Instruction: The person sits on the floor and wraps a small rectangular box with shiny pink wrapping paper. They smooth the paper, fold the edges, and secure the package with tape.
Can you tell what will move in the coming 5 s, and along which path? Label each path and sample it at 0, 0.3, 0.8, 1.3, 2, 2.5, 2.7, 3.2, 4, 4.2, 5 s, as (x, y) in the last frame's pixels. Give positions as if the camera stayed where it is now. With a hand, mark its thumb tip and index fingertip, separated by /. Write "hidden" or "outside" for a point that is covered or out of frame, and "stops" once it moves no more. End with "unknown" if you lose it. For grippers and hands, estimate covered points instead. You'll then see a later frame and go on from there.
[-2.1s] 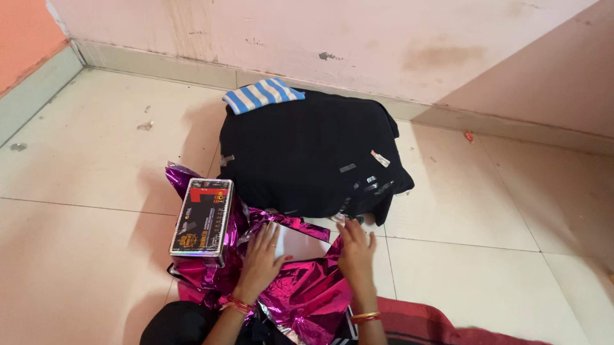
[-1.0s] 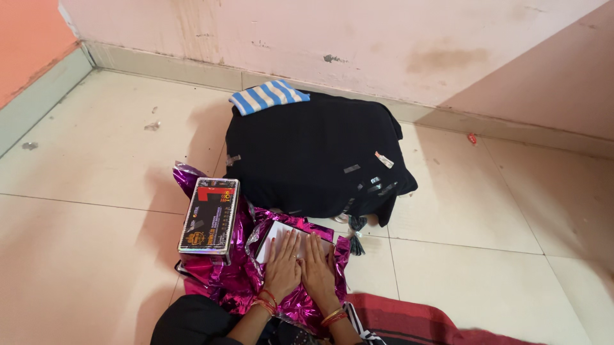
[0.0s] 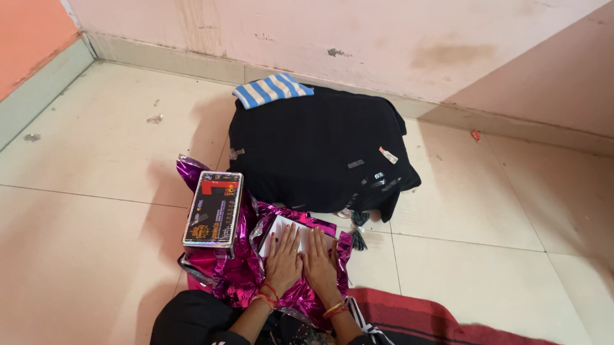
small flat box with colourful front and white back: (298, 241) (299, 241) (299, 239) (299, 239) (300, 237) (303, 246) (306, 247) (386, 221) hidden hidden (404, 243)
shiny pink wrapping paper sheet: (301, 283) (301, 287) (301, 288) (301, 288) (302, 274) (303, 286) (304, 287) (326, 210) (324, 224) (333, 216) (326, 239)
left hand: (298, 255)/(296, 228) (299, 256)/(297, 229) (299, 255)/(298, 227) (299, 254)/(297, 227) (285, 251)/(274, 230) (291, 249)/(283, 232) (287, 237)/(283, 225) (271, 234)/(273, 227) (282, 227)/(280, 213) (282, 227)/(264, 210) (285, 230)/(263, 217)
right hand: (303, 252)/(313, 231) (303, 253)/(314, 231) (303, 251)/(313, 230) (304, 251)/(313, 230) (315, 243)/(325, 226) (309, 261)/(323, 238) (314, 258)/(320, 242) (377, 230)/(393, 221) (366, 232)/(375, 227) (383, 236)/(391, 227) (424, 256)/(423, 254)

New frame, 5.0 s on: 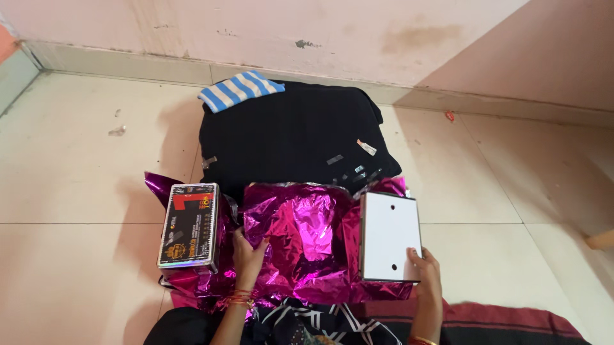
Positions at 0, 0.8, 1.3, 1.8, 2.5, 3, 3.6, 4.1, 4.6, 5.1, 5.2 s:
small flat box with colourful front and white back: (390, 238) (379, 255) (377, 257) (378, 257) (376, 257) (373, 255) (376, 255) (378, 256) (428, 244) (480, 243) (475, 244)
shiny pink wrapping paper sheet: (312, 242) (313, 253) (311, 253) (317, 257) (319, 254) (315, 258) (312, 262) (313, 264) (318, 262) (323, 255) (324, 255)
left hand: (267, 237)/(244, 226) (263, 252)/(250, 226) (256, 252)/(257, 227) (257, 250)/(244, 223) (263, 258)/(251, 236) (255, 261)/(249, 252) (252, 256)/(238, 232) (248, 258)/(237, 233) (247, 258)/(235, 234) (244, 260)/(238, 236) (242, 263)/(237, 235)
right hand: (411, 249)/(410, 246) (400, 263)/(403, 258) (380, 266)/(399, 256) (371, 272)/(406, 260) (379, 273)/(411, 276) (388, 271)/(416, 263) (342, 275)/(382, 247) (351, 267)/(377, 242) (442, 253)/(452, 250) (492, 279)/(489, 272) (491, 276)/(489, 272)

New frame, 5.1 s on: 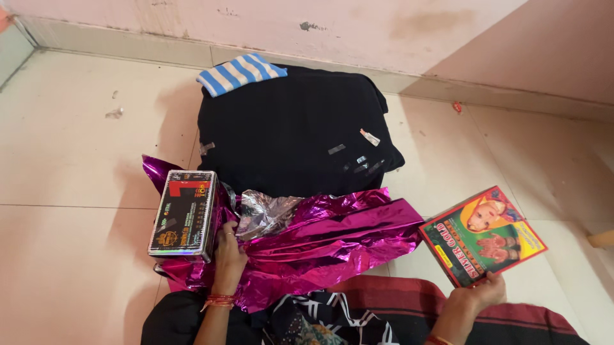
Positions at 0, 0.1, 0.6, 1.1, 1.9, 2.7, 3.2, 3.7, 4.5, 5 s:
small flat box with colourful front and white back: (483, 237) (477, 237) (516, 248) (425, 231) stops
shiny pink wrapping paper sheet: (321, 244) (322, 245) (319, 247) (318, 246) (317, 245) (314, 258) (310, 258) (315, 257) stops
left hand: (240, 248)/(235, 223) (238, 251)/(233, 223) (235, 247)/(230, 220) (253, 242)/(234, 226) (248, 231)/(234, 218) (238, 238)/(233, 217) (240, 233)/(228, 210) (275, 261)/(289, 248) (285, 248)/(281, 219) (276, 240)/(268, 213)
right hand: (492, 272)/(490, 265) (491, 269)/(489, 266) (497, 262)/(485, 250) (434, 245)/(428, 241) (276, 290)/(279, 267) (238, 328)/(238, 310) (302, 250)/(309, 228) (300, 259)/(306, 235) (320, 237)/(329, 216) (322, 237)/(331, 216)

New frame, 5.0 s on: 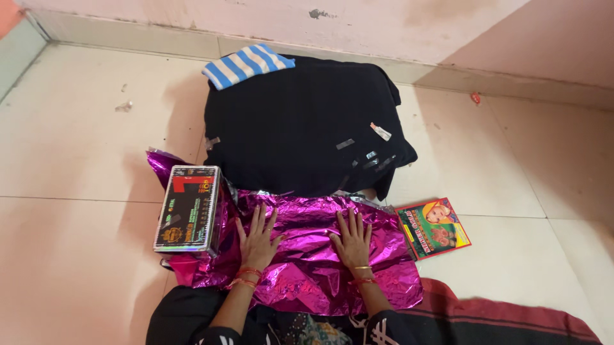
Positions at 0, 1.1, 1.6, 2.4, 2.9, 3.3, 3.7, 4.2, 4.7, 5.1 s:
left hand: (284, 235)/(275, 208) (271, 247)/(264, 217) (272, 234)/(265, 210) (273, 237)/(266, 211) (269, 233)/(260, 207) (274, 214)/(252, 182) (271, 199)/(242, 168) (272, 192)/(233, 167) (278, 193)/(241, 166) (272, 188)/(240, 165)
right hand: (330, 233)/(340, 211) (283, 228)/(290, 203) (288, 224)/(296, 202) (289, 225)/(295, 204) (289, 224)/(295, 203) (349, 194)/(355, 188) (375, 176)/(393, 163) (367, 179)/(385, 166) (367, 176)/(382, 165) (365, 176)/(377, 165)

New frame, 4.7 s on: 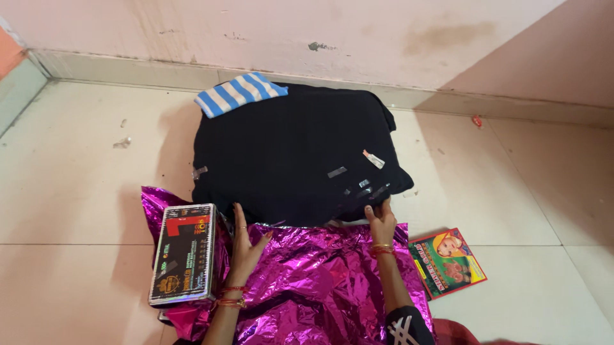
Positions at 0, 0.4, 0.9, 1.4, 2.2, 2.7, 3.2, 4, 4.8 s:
left hand: (273, 231)/(234, 203) (267, 226)/(233, 201) (268, 231)/(245, 208) (283, 264)/(284, 240) (289, 267)/(281, 234) (258, 282)/(257, 278) (270, 294)/(259, 263) (250, 283)/(243, 270) (254, 278)/(245, 260)
right hand: (367, 206)/(383, 194) (365, 206)/(378, 194) (365, 211)/(381, 192) (302, 256)/(311, 231) (300, 255)/(308, 229) (359, 266)/(366, 251) (392, 280)/(409, 263) (414, 298)/(426, 286) (385, 313)/(386, 299)

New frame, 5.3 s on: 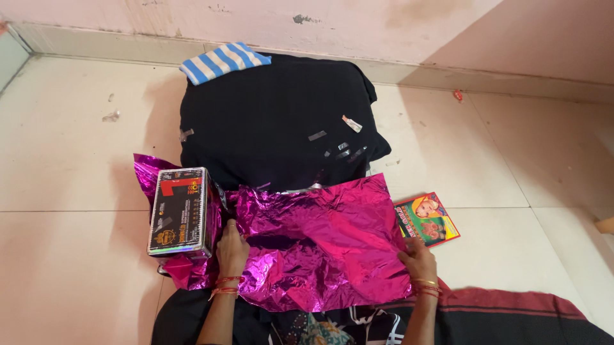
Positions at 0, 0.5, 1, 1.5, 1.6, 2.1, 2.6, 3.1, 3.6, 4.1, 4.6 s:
shiny pink wrapping paper sheet: (319, 245) (316, 246) (318, 247) (317, 248) (317, 247) (317, 246) (316, 243) (370, 234) (403, 218) (357, 252) (338, 247)
left hand: (242, 236)/(231, 220) (250, 229)/(235, 213) (258, 255)/(243, 213) (250, 248)/(246, 227) (249, 244)/(243, 225) (251, 237)/(235, 219) (245, 237)/(237, 217) (260, 242)/(247, 230) (282, 240)/(256, 206) (294, 249)/(291, 247) (289, 247)/(282, 240)
right hand: (397, 253)/(404, 241) (392, 257)/(401, 236) (398, 257)/(414, 243) (406, 250)/(411, 235) (411, 259)/(405, 236) (383, 256)/(386, 248) (391, 257)/(391, 256) (459, 226)/(458, 216) (411, 215)/(403, 205) (340, 237)/(344, 232) (390, 208)/(388, 204)

